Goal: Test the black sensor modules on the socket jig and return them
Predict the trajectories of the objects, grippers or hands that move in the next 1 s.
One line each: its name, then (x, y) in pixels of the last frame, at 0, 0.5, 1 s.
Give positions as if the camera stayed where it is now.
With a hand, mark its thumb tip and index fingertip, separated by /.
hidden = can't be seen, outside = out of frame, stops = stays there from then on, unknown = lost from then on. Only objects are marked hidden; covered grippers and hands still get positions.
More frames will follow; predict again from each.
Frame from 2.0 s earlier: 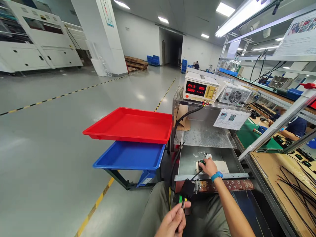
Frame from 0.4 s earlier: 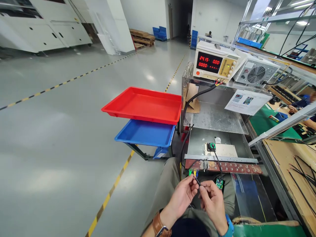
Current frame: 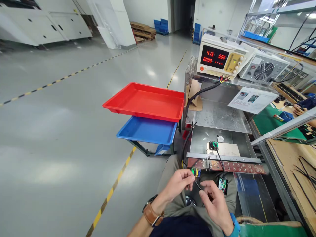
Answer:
left hand: (197, 176)/(192, 183) (192, 170)/(193, 177) (190, 176)/(195, 171)
right hand: (201, 192)/(200, 190) (196, 178)/(197, 184) (196, 175)/(195, 178)

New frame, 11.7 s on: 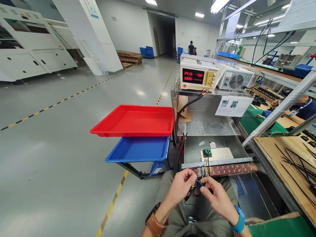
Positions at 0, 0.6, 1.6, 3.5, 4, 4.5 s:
black sensor module with cable: (209, 179) (213, 191) (209, 181) (188, 162) (206, 144) (314, 181)
left hand: (198, 175)/(195, 180) (185, 184)/(186, 190) (186, 185)/(189, 181) (179, 140)/(175, 148) unknown
right hand: (201, 187)/(200, 190) (192, 185)/(193, 192) (193, 183)/(191, 187) (208, 152)/(210, 150) (221, 143)/(220, 147) outside

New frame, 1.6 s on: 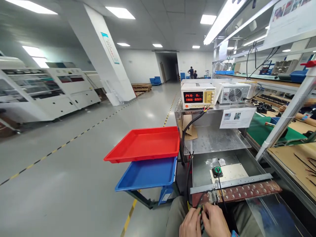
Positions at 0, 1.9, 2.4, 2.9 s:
black sensor module with cable: (224, 208) (196, 186) (214, 162) outside
left hand: (198, 216)/(202, 210) (183, 163)/(181, 172) unknown
right hand: (206, 212)/(204, 217) (218, 171)/(220, 169) (230, 159)/(230, 164) outside

